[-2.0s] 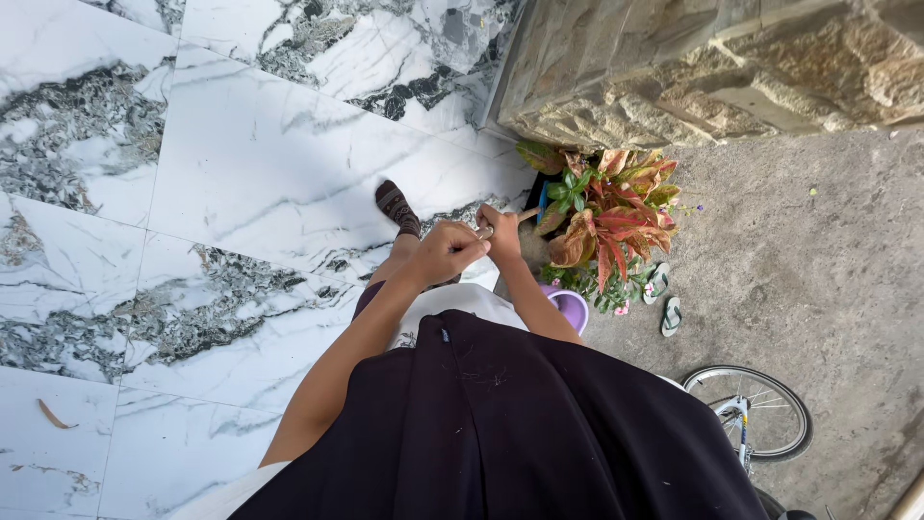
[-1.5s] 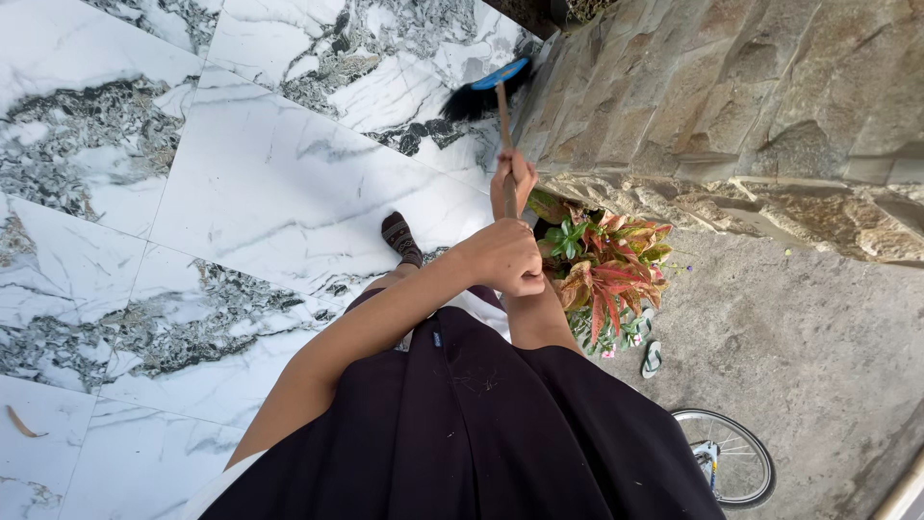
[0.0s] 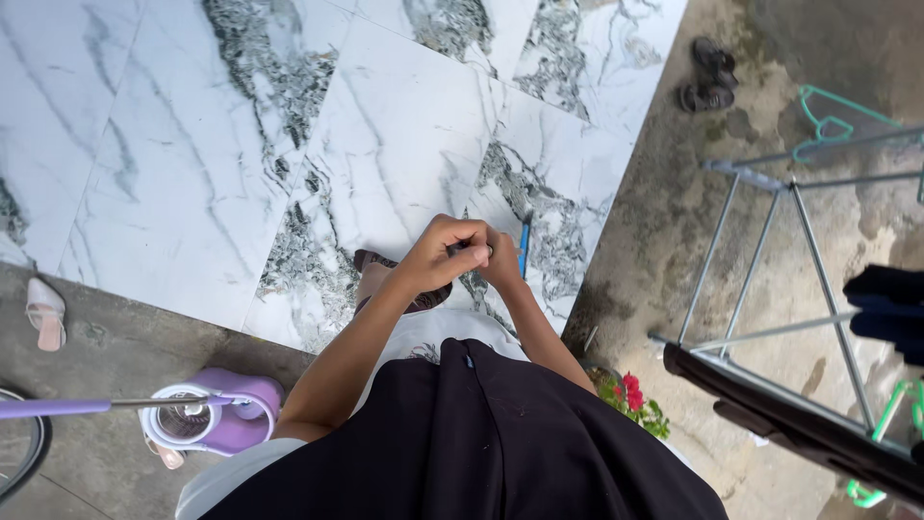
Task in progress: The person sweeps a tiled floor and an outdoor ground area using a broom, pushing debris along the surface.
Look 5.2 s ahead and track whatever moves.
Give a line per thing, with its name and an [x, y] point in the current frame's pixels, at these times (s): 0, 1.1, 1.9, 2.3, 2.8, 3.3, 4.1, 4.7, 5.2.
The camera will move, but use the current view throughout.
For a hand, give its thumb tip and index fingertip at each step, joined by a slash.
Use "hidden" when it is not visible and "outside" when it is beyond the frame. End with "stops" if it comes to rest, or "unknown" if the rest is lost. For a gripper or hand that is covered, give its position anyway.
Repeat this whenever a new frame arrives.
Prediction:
broom with blue head and black bristles: [523, 246] [135, 273] outside outside outside outside outside outside outside
left hand: [483, 253]/[464, 259] [186, 283]/[199, 296] outside [19, 45]/[31, 63] outside outside outside outside outside
right hand: [467, 248]/[471, 239] [188, 289]/[190, 290] [11, 155]/[9, 162] [105, 72]/[104, 60] outside outside outside outside outside

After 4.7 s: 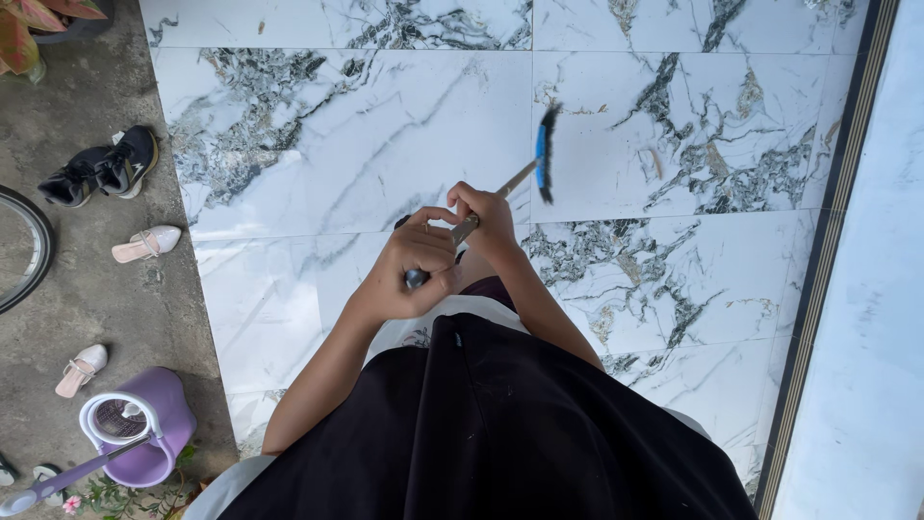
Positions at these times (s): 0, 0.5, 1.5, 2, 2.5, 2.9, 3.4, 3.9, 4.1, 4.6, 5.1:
broom with blue head and black bristles: [511, 183] [475, 77] outside outside outside outside outside outside outside outside outside
left hand: [450, 274]/[431, 289] [522, 151]/[511, 164] outside outside outside outside outside outside outside outside outside
right hand: [455, 213]/[455, 207] [450, 146]/[458, 146] outside outside outside outside outside outside outside outside outside

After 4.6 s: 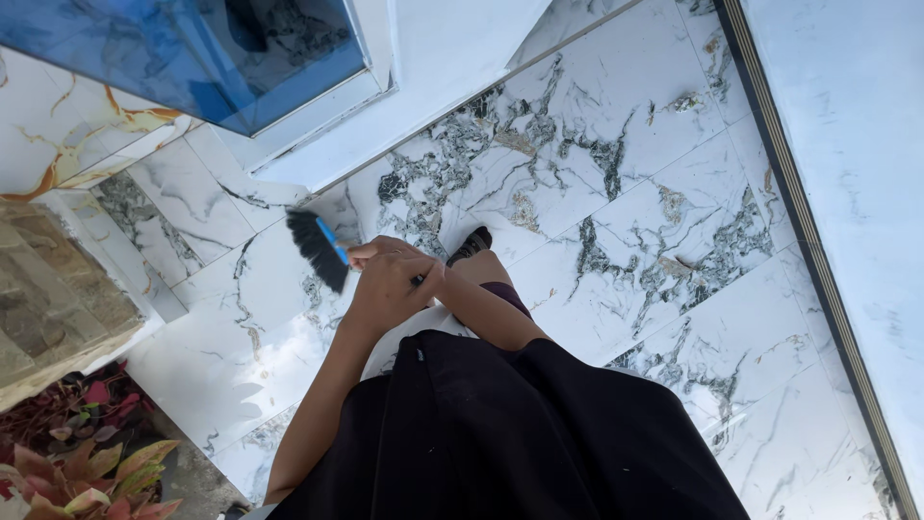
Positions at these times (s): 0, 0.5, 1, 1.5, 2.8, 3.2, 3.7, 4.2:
broom with blue head and black bristles: [344, 256] [600, 123] [636, 128] [697, 234] [782, 96] outside [781, 13] outside
left hand: [441, 266]/[435, 280] [585, 217]/[559, 224] [699, 234]/[666, 241] [638, 265]/[615, 262] [815, 145]/[759, 149] [828, 13]/[779, 30] [793, 28]/[752, 32] outside
right hand: [350, 265]/[369, 266] [552, 165]/[556, 164] [559, 166]/[566, 172] [613, 241]/[619, 238] [681, 124]/[689, 124] [697, 7]/[706, 16] [699, 58]/[707, 59] [744, 13]/[748, 13]

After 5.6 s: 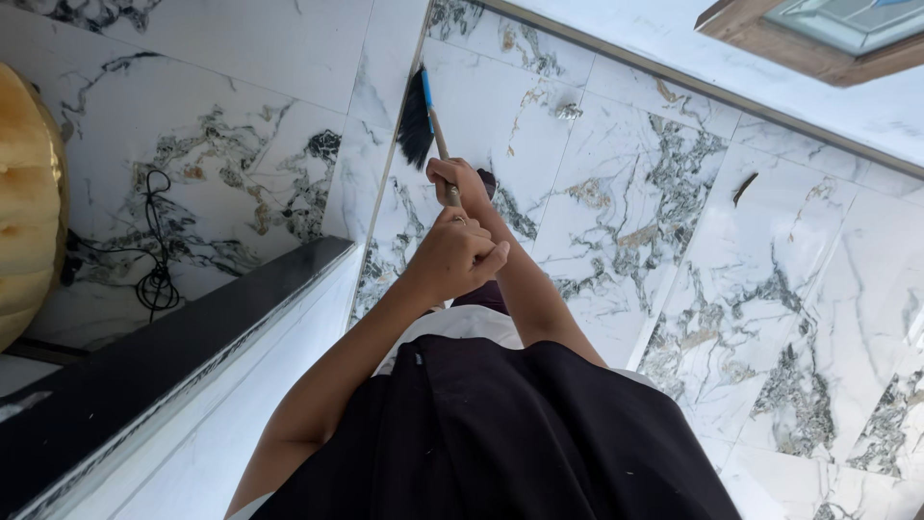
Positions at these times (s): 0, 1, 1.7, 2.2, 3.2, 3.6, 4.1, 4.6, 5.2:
broom with blue head and black bristles: [440, 144] outside [580, 3] outside outside outside outside outside [543, 33]
left hand: [505, 245]/[477, 267] outside/[586, 64] [643, 96]/[602, 120] [656, 18]/[614, 62] outside outside outside [687, 17]/[627, 49] [643, 19]/[625, 90]
right hand: [440, 176]/[438, 178] [510, 82]/[519, 74] [554, 80]/[558, 74] [533, 45]/[537, 42] outside outside outside [567, 25]/[567, 28] [521, 109]/[529, 117]

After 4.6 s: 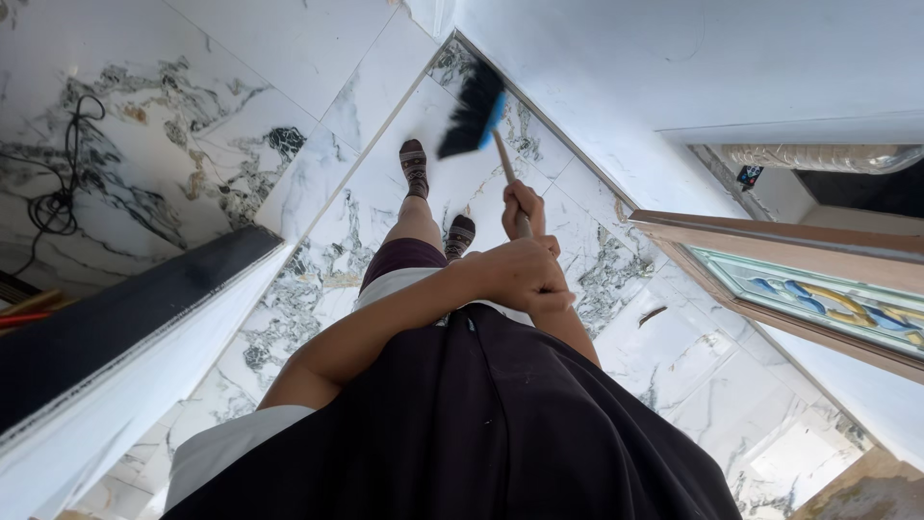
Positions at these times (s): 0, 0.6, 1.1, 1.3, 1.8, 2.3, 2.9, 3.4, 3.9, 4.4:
broom with blue head and black bristles: [507, 165] [442, 275] [347, 299] [443, 222] [628, 286] [673, 283] [690, 301] [808, 402] [713, 388] outside
left hand: [567, 299]/[521, 291] [472, 381]/[454, 403] [407, 340]/[403, 354] [454, 329]/[443, 346] [577, 305]/[551, 305] [655, 367]/[624, 345] [641, 358]/[634, 337] [790, 492]/[777, 472] [700, 437]/[694, 425] outside/[831, 513]
right hand: [514, 197]/[511, 201] [429, 282]/[436, 288] [363, 297]/[368, 294] [424, 245]/[426, 243] [568, 278]/[574, 278] [564, 256]/[576, 255] [617, 283]/[625, 286] [733, 352]/[735, 349] [648, 348]/[657, 337] [738, 451]/[751, 467]

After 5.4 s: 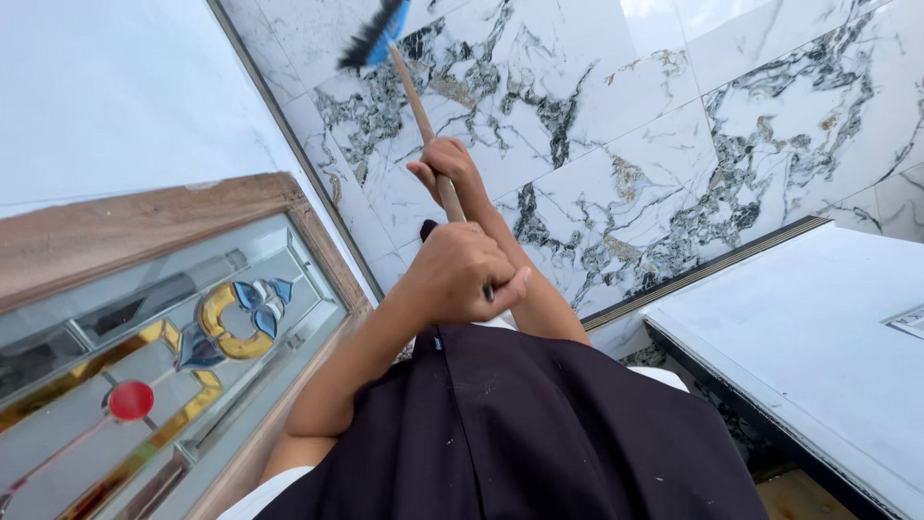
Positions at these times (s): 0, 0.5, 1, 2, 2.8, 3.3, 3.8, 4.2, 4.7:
broom with blue head and black bristles: [422, 123] [562, 175] outside outside outside outside outside outside outside
left hand: [523, 277]/[488, 293] [516, 159]/[490, 185] [550, 124]/[508, 130] outside outside outside outside outside outside
right hand: [407, 161]/[426, 169] [497, 165]/[508, 179] [434, 18]/[443, 33] outside outside outside outside outside outside

